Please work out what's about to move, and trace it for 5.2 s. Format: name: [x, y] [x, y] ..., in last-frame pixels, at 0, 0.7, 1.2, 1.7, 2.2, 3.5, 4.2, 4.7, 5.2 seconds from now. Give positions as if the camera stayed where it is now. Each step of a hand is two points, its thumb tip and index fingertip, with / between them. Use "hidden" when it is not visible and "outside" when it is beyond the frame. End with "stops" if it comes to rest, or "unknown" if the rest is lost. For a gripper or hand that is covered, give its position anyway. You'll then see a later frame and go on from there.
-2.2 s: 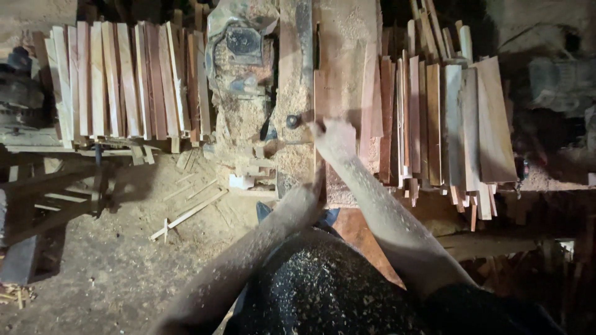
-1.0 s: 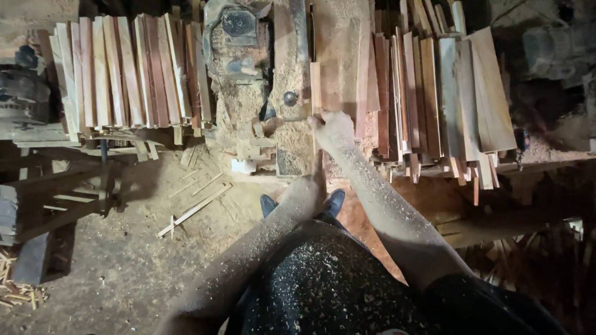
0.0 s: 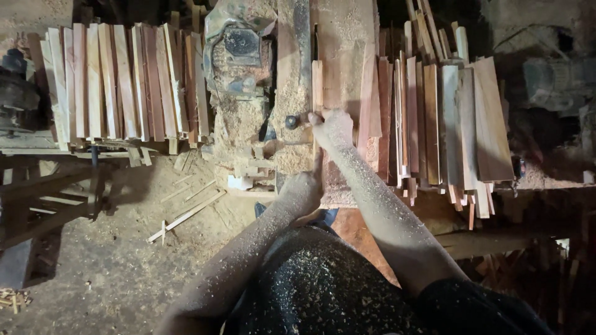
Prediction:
reddish wooden slat: [318, 119] [317, 99] [316, 89] [317, 86] [316, 81] [317, 163] [325, 151] [321, 140] [322, 129]
left hand: [322, 194]/[319, 185] [322, 173]/[316, 140] [325, 162]/[320, 128] [325, 155]/[319, 126] [325, 152]/[319, 119] [327, 216]/[319, 220] [336, 216]/[320, 181] [326, 208]/[323, 181] [324, 199]/[322, 182]
right hand: [305, 119]/[314, 123] [312, 141]/[310, 145] [315, 133]/[311, 130] [315, 127]/[311, 127] [321, 127]/[315, 128] [334, 188]/[319, 169] [306, 148]/[315, 143] [302, 140]/[314, 141] [304, 126]/[315, 128]

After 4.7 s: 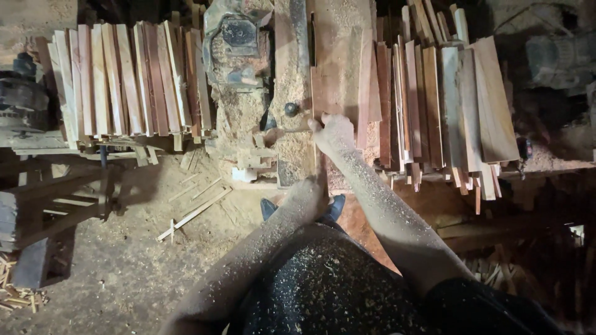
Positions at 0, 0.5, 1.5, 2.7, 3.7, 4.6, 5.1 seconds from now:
reddish wooden slat: [324, 125] [324, 113] [325, 102] [324, 90] [325, 85] [324, 79] [325, 71]
left hand: [330, 193]/[327, 166] [328, 182]/[325, 165] [322, 171]/[321, 164] [321, 163]/[321, 156] [323, 163]/[318, 154] [322, 151]/[319, 132] [324, 145]/[317, 129]
right hand: [305, 125]/[317, 127] [307, 112]/[318, 114] [306, 103]/[318, 107] [307, 97]/[317, 105] [315, 106]/[318, 104] [316, 96]/[319, 95] [316, 92]/[317, 91]

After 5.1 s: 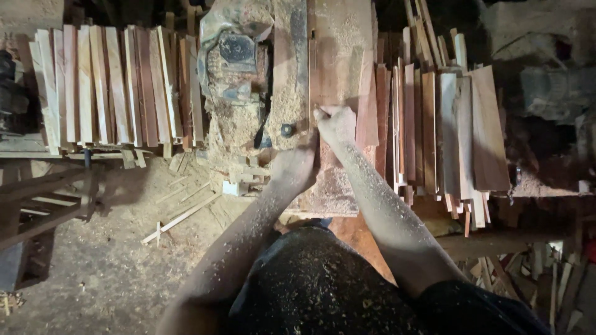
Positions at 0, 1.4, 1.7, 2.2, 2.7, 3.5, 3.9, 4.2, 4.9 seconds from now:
reddish wooden slat: [322, 93] [321, 83] [322, 82] [321, 78] [321, 75] [321, 68] [323, 134] [326, 158] [336, 122]
left hand: [319, 171]/[312, 154] [312, 157]/[314, 124] [314, 155]/[312, 124] [312, 153]/[312, 130] [312, 146]/[311, 132] [314, 133]/[311, 118] [339, 196]/[326, 177] [342, 204]/[328, 189] [334, 157]/[333, 156]
right hand: [312, 111]/[313, 109] [312, 116]/[316, 114] [311, 114]/[314, 113] [313, 111]/[316, 110] [317, 106]/[318, 104] [317, 99]/[318, 97] [327, 165]/[324, 169] [334, 179]/[333, 179] [351, 164]/[350, 156]

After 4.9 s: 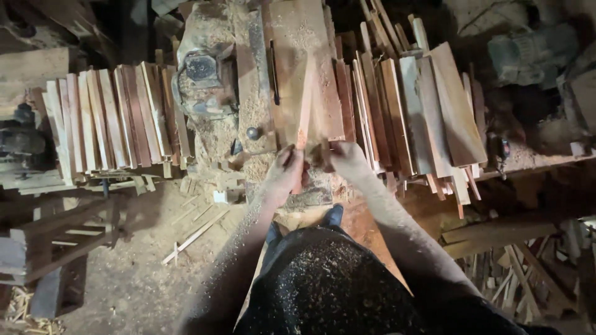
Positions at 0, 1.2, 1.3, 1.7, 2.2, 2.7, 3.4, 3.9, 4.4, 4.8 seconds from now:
reddish wooden slat: [304, 121] [124, 116] stops
bundle of thin wood strips: hidden hidden hidden hidden [350, 106] [350, 106] [334, 103] [323, 121] stops
left hand: [300, 153]/[303, 152] [130, 142]/[124, 138] [135, 150]/[143, 153] [197, 154]/[205, 152] [322, 162]/[319, 151] [349, 161]/[342, 154] [355, 147]/[344, 148] [344, 151]/[341, 161] [350, 153]/[340, 157] [349, 155]/[341, 161]
right hand: [318, 157]/[319, 151] [158, 155]/[167, 142] [162, 160]/[168, 142] [213, 161]/[211, 136] [346, 148]/[365, 137] [343, 160]/[351, 157] [361, 160]/[357, 162] [360, 172]/[363, 167] [347, 169]/[349, 160] [353, 163]/[354, 162]

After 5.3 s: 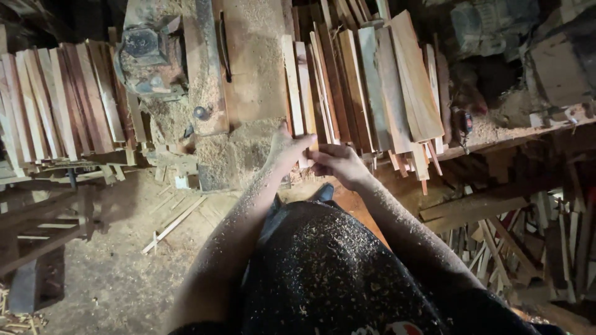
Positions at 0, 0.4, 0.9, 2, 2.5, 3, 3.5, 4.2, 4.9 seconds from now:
bundle of thin wood strips: [298, 102] [288, 94] [287, 104] [296, 99] [294, 99] [289, 102] [291, 104] [290, 107] [272, 110]
left hand: [309, 136]/[294, 129] [314, 140]/[297, 135] [302, 145]/[291, 139] [319, 140]/[311, 135] [318, 136]/[308, 132] [319, 136]/[315, 130] [312, 142]/[309, 140] [314, 137]/[301, 133] [300, 149]/[289, 141]
right hand: [314, 152]/[311, 152] [319, 148]/[323, 142] [330, 142]/[330, 139] [341, 134]/[343, 134] [326, 136]/[331, 132] [325, 144]/[325, 152] [340, 137]/[347, 123] [315, 144]/[315, 142] [320, 132]/[318, 133]

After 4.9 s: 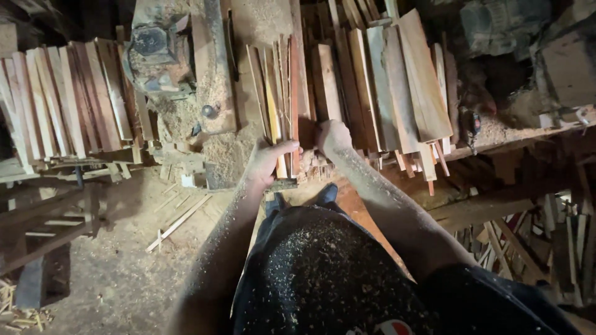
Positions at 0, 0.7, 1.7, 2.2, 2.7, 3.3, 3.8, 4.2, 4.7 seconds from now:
bundle of thin wood strips: [277, 110] [290, 103] [296, 104] [360, 108] [412, 92] [436, 82] [440, 86] stops
wide tan wooden board: [424, 78] [424, 78] [424, 78] [424, 78] [424, 78] [424, 78] [420, 73] [359, 91] [323, 102]
gray-brown rough-edged plank: [400, 89] [400, 89] [400, 89] [400, 89] [400, 89] [400, 89] [400, 89] [400, 89] [389, 81]
left hand: [305, 149]/[294, 141] [316, 137]/[314, 127] [323, 140]/[313, 133] [379, 152]/[356, 152] [449, 116]/[416, 124] [498, 82]/[459, 84] [405, 97]/[398, 95] [360, 107]/[344, 111] [321, 121]/[312, 121]
right hand: [324, 131]/[322, 132] [312, 160]/[315, 165] [331, 128]/[331, 128] [346, 135]/[357, 125] [386, 137]/[408, 116] [455, 86]/[453, 84] [417, 99]/[420, 99] [389, 100]/[393, 103] [392, 103]/[392, 98]

